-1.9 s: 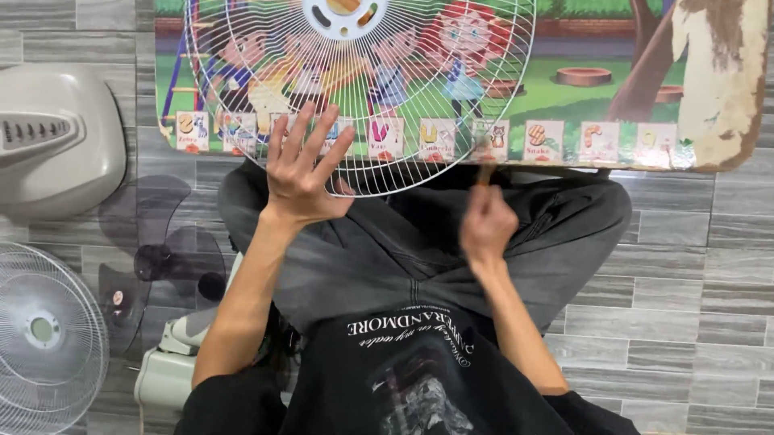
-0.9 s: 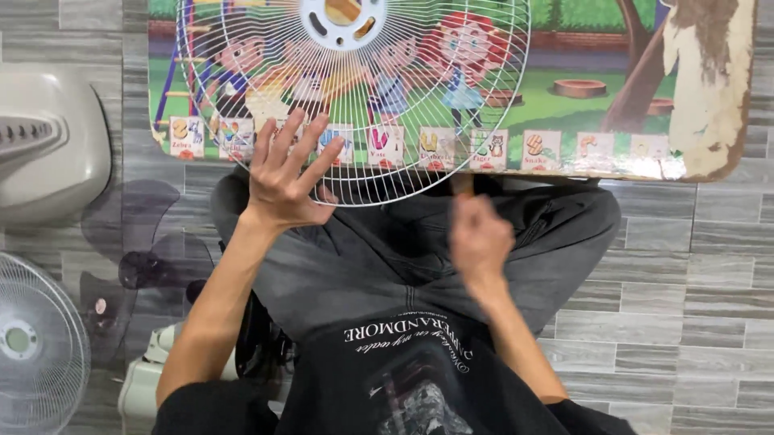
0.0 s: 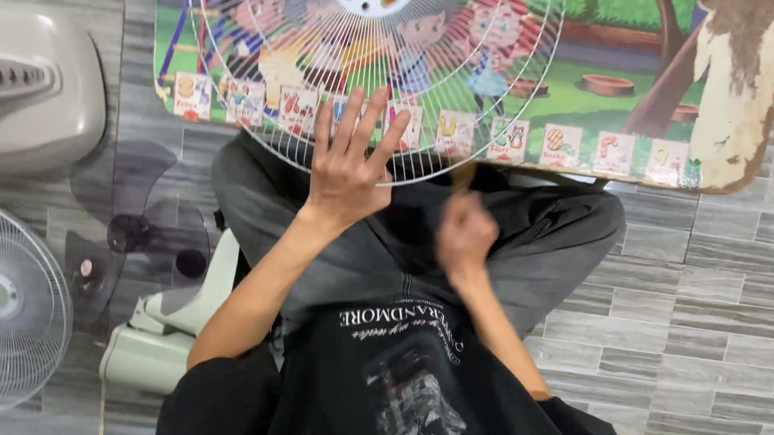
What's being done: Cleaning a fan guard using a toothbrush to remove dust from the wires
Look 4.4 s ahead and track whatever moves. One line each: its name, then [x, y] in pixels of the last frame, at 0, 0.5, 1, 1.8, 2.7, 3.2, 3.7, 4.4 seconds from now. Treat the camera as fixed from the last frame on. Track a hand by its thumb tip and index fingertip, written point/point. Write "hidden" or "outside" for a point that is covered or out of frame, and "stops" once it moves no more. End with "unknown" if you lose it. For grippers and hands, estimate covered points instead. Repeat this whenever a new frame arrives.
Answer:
white wire fan guard: [375, 24] [377, 25] [389, 24] [382, 21] [380, 21] [381, 13] [394, 19] [381, 18]
orange toothbrush: [462, 179] [460, 183] [488, 179] [461, 184] [500, 166] [478, 176] [473, 190] [476, 186]
left hand: [380, 150]/[411, 107] [379, 158]/[414, 112] [361, 161]/[394, 129] [397, 157]/[405, 108] [385, 157]/[407, 108] [378, 157]/[399, 111] [356, 167]/[378, 126] [414, 174]/[421, 117]
right hand: [456, 200]/[452, 217] [450, 204]/[447, 222] [476, 198]/[468, 210] [455, 204]/[453, 220] [491, 191]/[490, 212] [477, 195]/[484, 207] [463, 210]/[472, 228] [470, 212]/[471, 223]

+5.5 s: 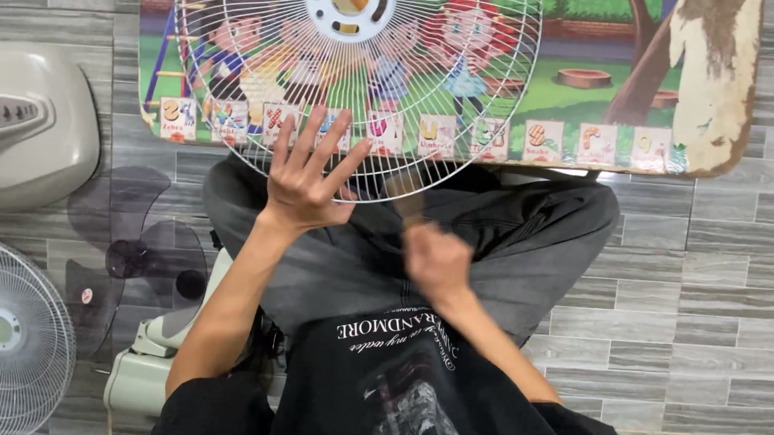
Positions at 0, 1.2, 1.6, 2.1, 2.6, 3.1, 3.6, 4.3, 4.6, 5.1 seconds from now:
white wire fan guard: [354, 39] [359, 38] [367, 31] [352, 28] [340, 29] [338, 26] [340, 25] [347, 31] [356, 36] [357, 41]
orange toothbrush: [410, 209] [478, 183] [515, 155] [497, 1] [510, 20] outside [467, 72] [504, 146] [491, 172] [457, 179]
left hand: [352, 175]/[375, 135] [352, 185]/[372, 129] [342, 186]/[364, 139] [335, 182]/[354, 136] [333, 182]/[344, 135] [327, 184]/[343, 134] [333, 178]/[343, 130] [330, 169]/[349, 116] stops
right hand: [412, 229]/[416, 248] [468, 203]/[465, 222] [514, 187]/[514, 188] outside/[544, 13] [525, 24]/[535, 5] outside [495, 80]/[497, 73] [508, 166]/[505, 153] [485, 199]/[494, 182] [448, 201]/[441, 203]

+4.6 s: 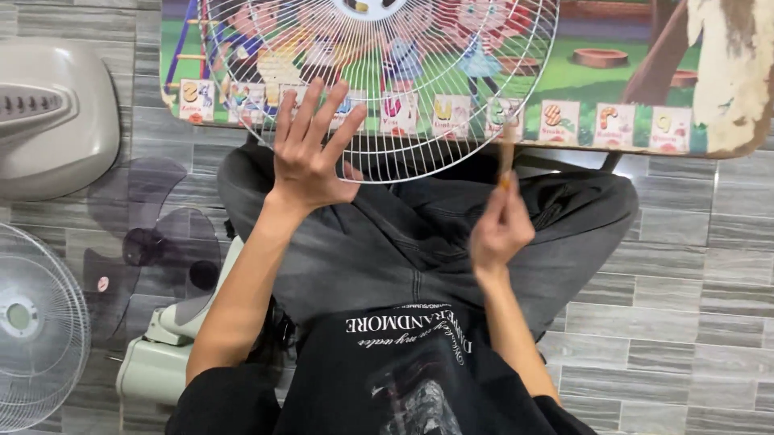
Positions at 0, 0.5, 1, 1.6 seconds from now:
orange toothbrush: [507, 164] [472, 171] [467, 189] [455, 199]
right hand: [500, 192]/[510, 174] [462, 193]/[455, 196] [465, 208]/[462, 203] [447, 223]/[449, 209]

